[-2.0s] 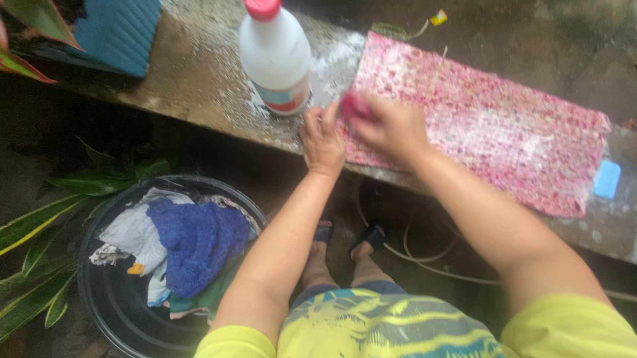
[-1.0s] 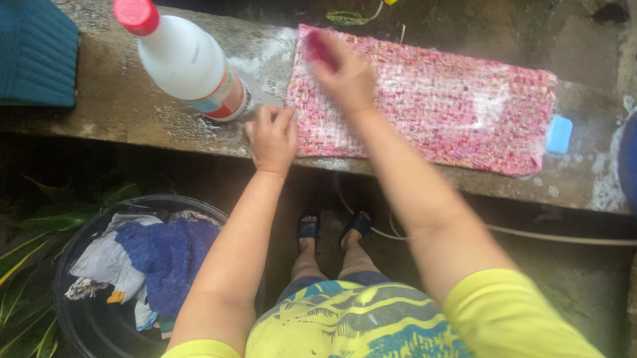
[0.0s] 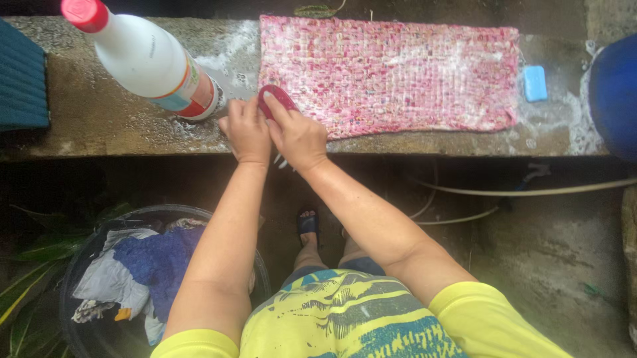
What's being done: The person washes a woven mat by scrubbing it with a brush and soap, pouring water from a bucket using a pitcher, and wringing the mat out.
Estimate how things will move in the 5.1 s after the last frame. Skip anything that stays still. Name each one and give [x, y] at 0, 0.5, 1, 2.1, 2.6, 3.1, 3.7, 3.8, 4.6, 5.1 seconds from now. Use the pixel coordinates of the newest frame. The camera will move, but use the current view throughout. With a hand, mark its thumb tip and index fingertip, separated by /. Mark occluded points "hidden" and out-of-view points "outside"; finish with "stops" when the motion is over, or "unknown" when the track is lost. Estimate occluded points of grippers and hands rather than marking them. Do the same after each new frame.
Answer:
red scrub brush: [277, 103] [291, 102] [326, 90] [304, 127] [302, 126] [306, 122] [255, 87] [254, 84] [246, 112] [317, 33]
left hand: [261, 109]/[261, 98] [260, 112]/[260, 102] [256, 127]/[249, 118] [242, 150]/[233, 137] [368, 152]/[348, 123] [366, 157]/[353, 130] [256, 121]/[236, 117] [260, 120]/[249, 116] [248, 135]/[239, 131] [286, 99]/[282, 61]
right hand: [286, 113]/[292, 87] [307, 110]/[307, 87] [322, 103]/[325, 82] [304, 140]/[291, 119] [306, 144]/[294, 121] [304, 141]/[310, 112] [251, 92]/[271, 72] [256, 99]/[262, 70] [252, 127]/[242, 96] [317, 39]/[327, 27]

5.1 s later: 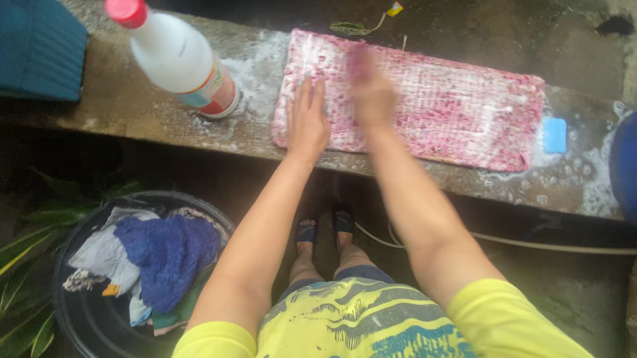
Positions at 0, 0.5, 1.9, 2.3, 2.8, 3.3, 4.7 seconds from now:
pink woven mat: [410, 99] [410, 99] [409, 97] [414, 73] stops
red scrub brush: [358, 62] [404, 72] [499, 156] [457, 134] [469, 113] [469, 111] [449, 14]
left hand: [317, 118]/[321, 83] [316, 111]/[307, 84] [275, 107]/[265, 98] [430, 136]/[440, 110] [444, 141]/[443, 100] [445, 146]/[443, 103] [396, 143]/[394, 106]
right hand: [357, 67]/[368, 58] [411, 71]/[419, 62] [485, 167]/[502, 175] [444, 141]/[467, 126] [461, 126]/[470, 109] [459, 125]/[470, 109] [432, 18]/[451, 1]

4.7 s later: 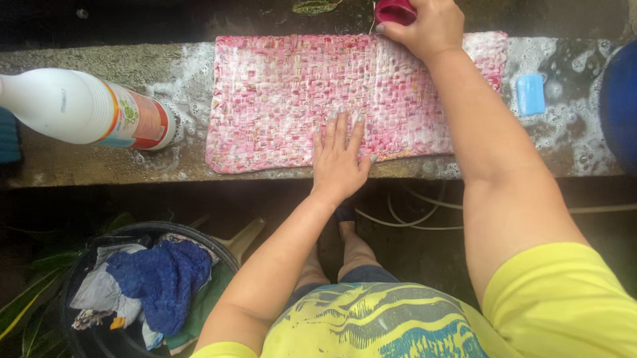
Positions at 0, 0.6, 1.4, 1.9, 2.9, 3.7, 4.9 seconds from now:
red scrub brush: [396, 12] [349, 45] [259, 54] [269, 65] [297, 79] [466, 125] [465, 47]
left hand: [368, 162]/[358, 123] [326, 159]/[312, 127] [250, 157]/[242, 138] [246, 161]/[237, 138] [261, 140]/[259, 125] [241, 135]/[242, 121] [250, 134]/[246, 115]
right hand: [377, 22]/outside [338, 58]/[352, 52] [254, 71]/[257, 52] [276, 78]/[278, 52] [297, 86]/[303, 78] [452, 122]/[471, 102] [445, 40]/[456, 26]

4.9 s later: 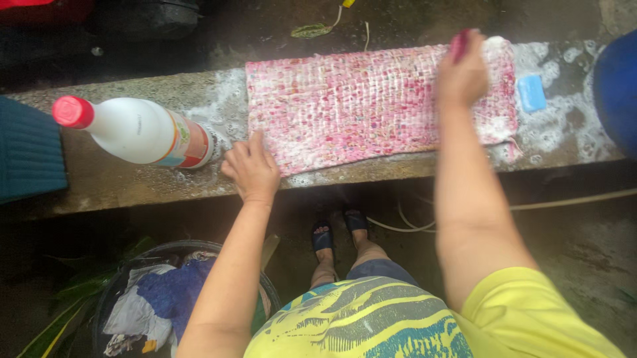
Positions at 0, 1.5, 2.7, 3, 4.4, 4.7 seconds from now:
red scrub brush: [461, 47] [460, 71] [459, 55] [261, 123] [367, 38] [455, 102]
left hand: [266, 150]/[261, 131] [266, 150]/[262, 133] [264, 157]/[255, 141] [264, 163]/[256, 150] [256, 154]/[247, 143] [404, 119]/[404, 97]
right hand: [441, 42]/[450, 29] [449, 72]/[463, 50] [429, 55]/[441, 48] [269, 139]/[259, 121] [362, 58]/[368, 32] [443, 109]/[454, 85]

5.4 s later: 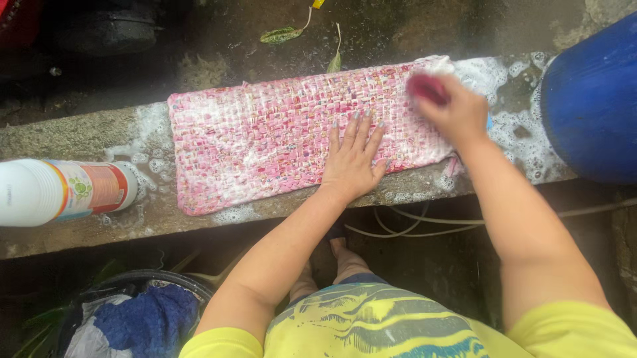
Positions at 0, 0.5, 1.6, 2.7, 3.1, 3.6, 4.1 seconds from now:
pink woven mat: [317, 132] [317, 132] [354, 165] [326, 159] stops
red scrub brush: [429, 89] [481, 117] [526, 151] stops
left hand: [384, 160]/[380, 123] [224, 142]/[194, 130] [182, 200]/[161, 187] [346, 187]/[345, 168] [381, 185]/[383, 167] [437, 188]/[441, 170] [439, 166]/[437, 152]
right hand: [416, 98]/[427, 76] [468, 121]/[487, 106] [517, 173]/[512, 175] outside outside outside outside

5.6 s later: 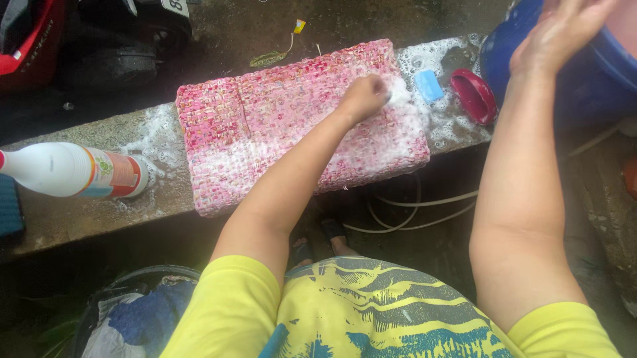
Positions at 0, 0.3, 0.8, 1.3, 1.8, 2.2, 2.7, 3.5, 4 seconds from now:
red scrub brush: [473, 96] [473, 96] [473, 96] [473, 96] [473, 96] [473, 96] [473, 96] [463, 91] [338, 94]
blue soap bar: [428, 86] [423, 77] [347, 75] [264, 59] [200, 140] [317, 87] [356, 97] [416, 111] [416, 111]
white bottle with red cap: [65, 170] [65, 170] [65, 170] [65, 170] [65, 170] [65, 170] [84, 135] [200, 131] [92, 125]
left hand: [388, 93]/[382, 89] [304, 135]/[302, 114] [233, 168]/[202, 148] [231, 163]/[204, 145] [219, 166]/[192, 147] [125, 162]/[36, 198] [133, 146]/[48, 148] [206, 140]/[208, 104] [153, 143]/[80, 133]
right hand: outside [411, 93]/[412, 73] [349, 85]/[345, 65] [264, 59]/[267, 56] [212, 143]/[205, 128] [330, 85]/[338, 78] [356, 75]/[354, 69] [463, 108]/[478, 83] [335, 97]/[348, 74]

